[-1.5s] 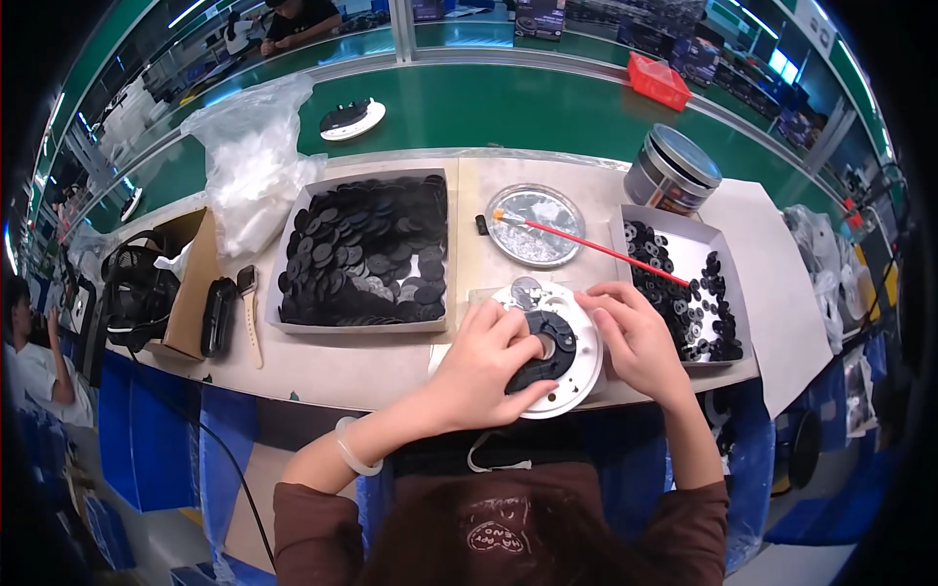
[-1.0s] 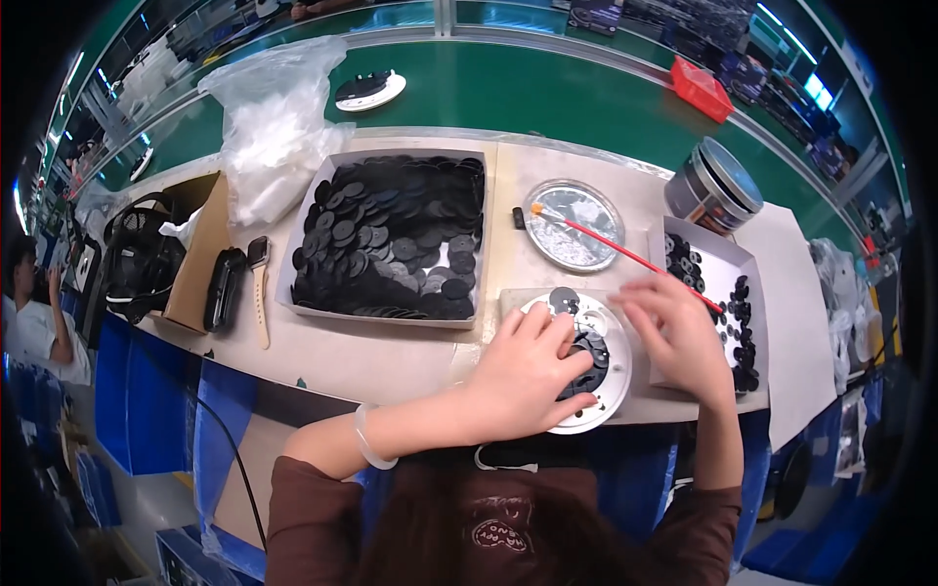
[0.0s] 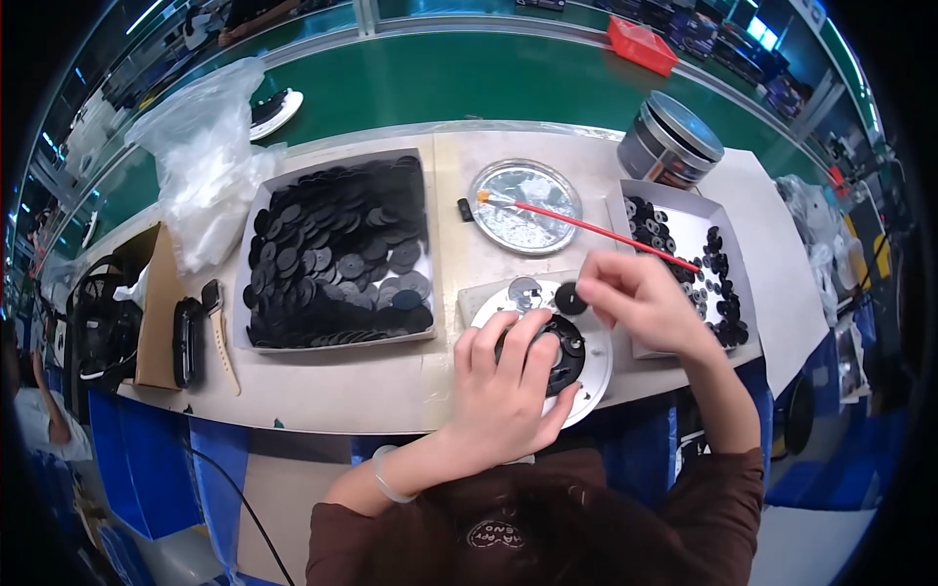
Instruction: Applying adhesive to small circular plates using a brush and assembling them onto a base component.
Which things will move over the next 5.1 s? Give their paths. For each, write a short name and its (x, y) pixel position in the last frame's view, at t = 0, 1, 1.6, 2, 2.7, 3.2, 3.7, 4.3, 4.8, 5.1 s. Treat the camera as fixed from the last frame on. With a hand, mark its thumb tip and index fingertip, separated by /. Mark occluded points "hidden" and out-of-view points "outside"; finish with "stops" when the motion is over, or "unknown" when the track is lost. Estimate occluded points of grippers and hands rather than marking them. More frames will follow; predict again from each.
large black gear disc: (570, 299) (567, 306) (560, 309) stops
small black gear: hidden hidden hidden hidden hidden hidden hidden (722, 301) (642, 347) (570, 340)
right hand: (576, 287)/(587, 301) (570, 308)/(583, 325) (572, 309)/(579, 319) (570, 307)/(579, 318) (748, 281)/(747, 280) (722, 311)/(726, 305) (730, 294)/(735, 294) (728, 296)/(731, 290) (654, 350)/(641, 328) (583, 339)/(573, 328)

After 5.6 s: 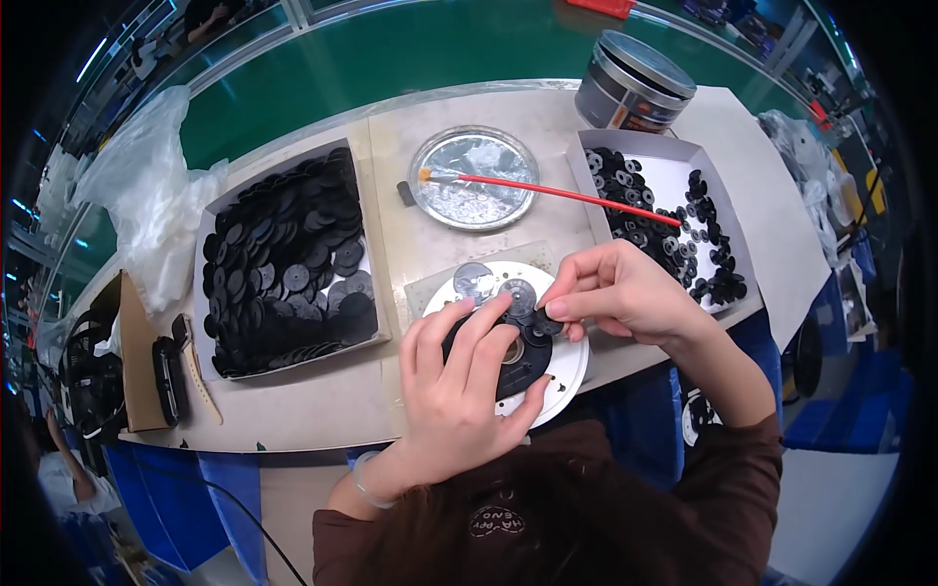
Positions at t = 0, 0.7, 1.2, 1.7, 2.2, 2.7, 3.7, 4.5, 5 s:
red-handled brush: (551, 192) (551, 192) (551, 192) (551, 192) (551, 192) (551, 192) (555, 194) (595, 98) (611, 91)
small black gear: hidden hidden hidden (689, 189) (541, 303) (540, 308) hidden hidden hidden
left hand: (525, 376)/(512, 330) (527, 377)/(521, 325) (521, 380)/(525, 338) (526, 380)/(527, 340) (530, 383)/(530, 342) stops
right hand: (551, 312)/(549, 309) (592, 275)/(595, 273) (658, 229)/(667, 224) (689, 194)/(681, 188) (548, 303)/(549, 293) (548, 306)/(557, 311) (662, 234)/(668, 200) (529, 111)/(528, 109) (586, 74)/(571, 89)

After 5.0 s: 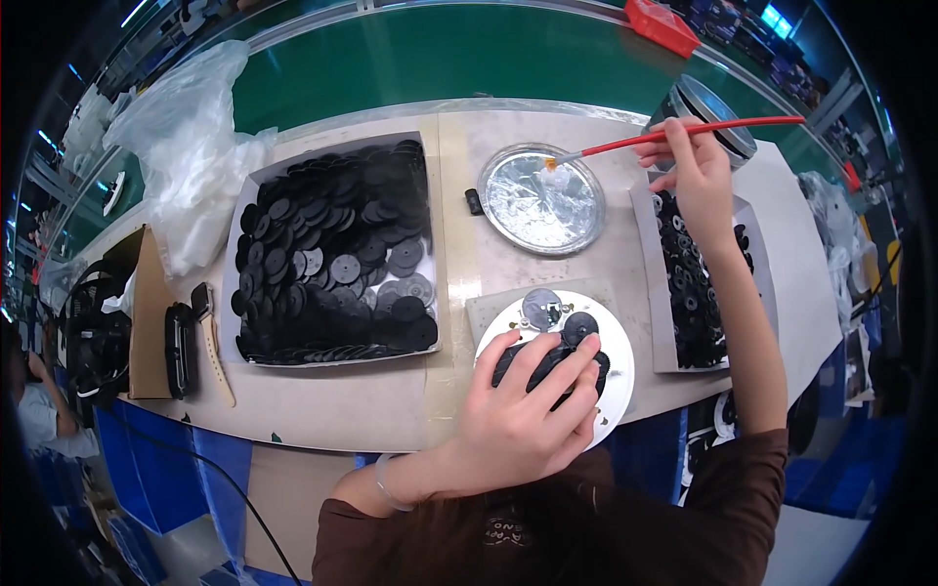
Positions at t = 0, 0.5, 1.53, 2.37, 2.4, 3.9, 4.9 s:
white round base with black housing: (554, 371) (552, 371) (538, 378) (533, 379) (534, 379) (367, 79) (321, 85)
red-handled brush: (676, 133) (681, 160) (733, 374) (730, 391) (735, 391) (611, 272) (611, 272)
left hand: (581, 409)/(587, 375) (577, 408)/(582, 375) (571, 412)/(578, 375) (566, 412)/(573, 375) (566, 412)/(573, 375) (394, 74)/(374, 70) (417, 92)/(414, 63)
right hand: (668, 119)/(650, 129) (714, 147)/(694, 153) (772, 385)/(755, 367) (775, 394)/(757, 377) (774, 399)/(757, 380) (680, 442)/(673, 447) (704, 426)/(700, 423)

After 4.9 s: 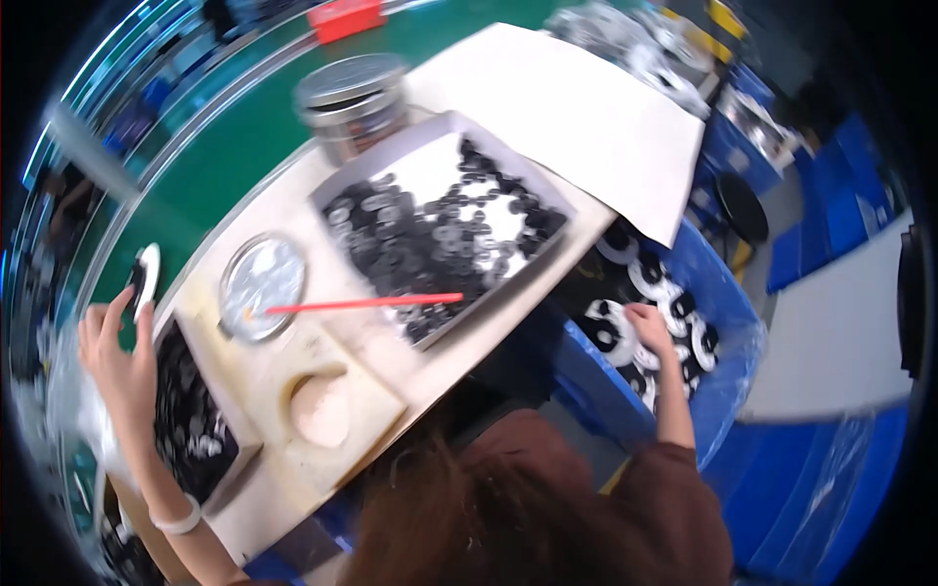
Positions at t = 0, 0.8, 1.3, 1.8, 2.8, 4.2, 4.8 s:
white round base with black housing: (611, 331) (323, 398) (337, 408) (338, 414) (336, 413) (329, 418) (329, 418)
large black gear disc: hidden hidden hidden hidden (226, 393) (324, 374) (329, 371)
left hand: (138, 306)/(127, 290) (356, 421)/(317, 411) (376, 419)/(347, 411) (380, 417)/(346, 409) (379, 423)/(346, 422) (367, 433)/(326, 387) (365, 432)/(325, 388)
right hand: (629, 313)/(626, 312) (332, 324)/(322, 318) (285, 340)/(283, 331) (243, 404)/(239, 393) (239, 375)/(236, 383) (326, 362)/(351, 360) (331, 359)/(358, 363)

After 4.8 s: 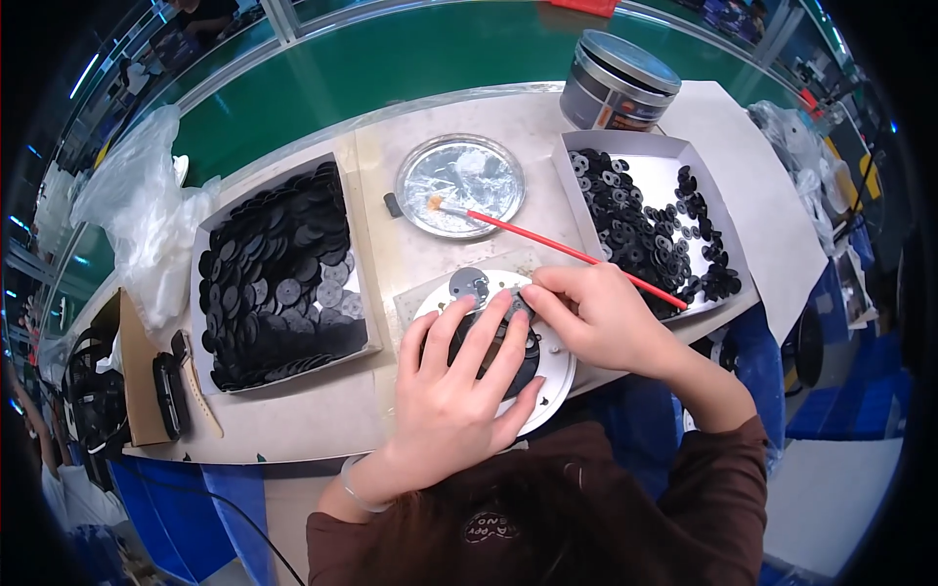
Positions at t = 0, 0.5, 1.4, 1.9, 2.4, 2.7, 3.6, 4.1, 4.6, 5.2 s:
right hand: (530, 293)/(547, 310) (529, 298)/(546, 312) (528, 294)/(538, 302) (530, 289)/(540, 298) (523, 296)/(537, 303) (531, 305)/(542, 311) (530, 292)/(545, 309) (621, 277)/(628, 299) (711, 203)/(702, 190) (675, 148)/(683, 155)

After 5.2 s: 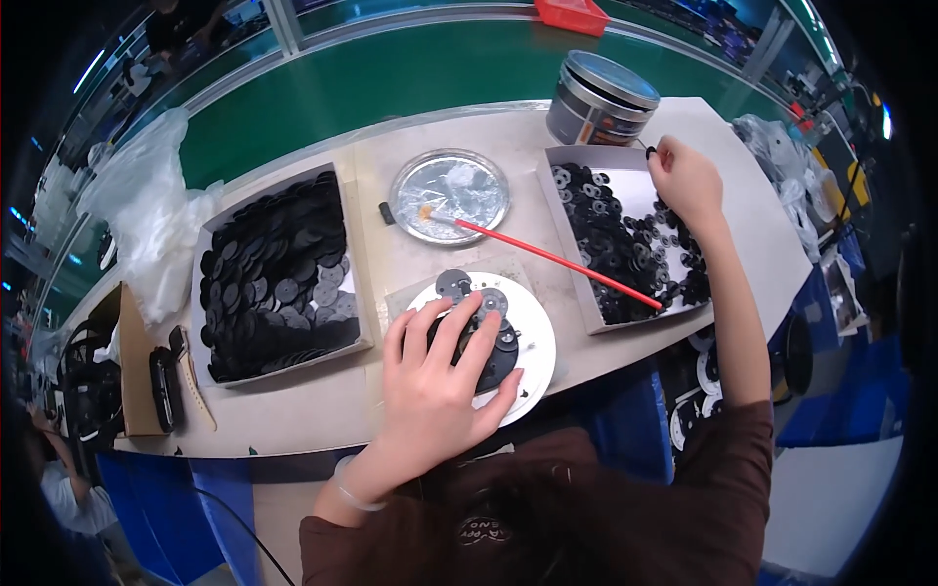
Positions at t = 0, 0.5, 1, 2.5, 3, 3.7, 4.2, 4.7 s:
red-handled brush: (542, 253) (542, 253) (542, 253) (542, 253) (542, 253) (532, 252) (541, 158) (528, 77)
small black gear: (651, 154) (512, 323) (510, 326) (506, 336) (506, 336) hidden hidden hidden
small black gear: hidden hidden hidden (612, 218) (524, 303) hidden hidden hidden
left hand: (500, 373)/(490, 321) (507, 374)/(482, 324) (508, 375)/(484, 325) (504, 376)/(495, 347) (502, 378)/(492, 348) (507, 377)/(495, 353) (508, 380)/(509, 339) (507, 380)/(504, 339)
right hand: (653, 161)/(661, 167) (525, 314)/(529, 335) (521, 318)/(528, 333) (625, 211)/(618, 213) (533, 288)/(541, 297) (567, 284)/(594, 259) (588, 144)/(584, 121) (483, 101)/(479, 106)

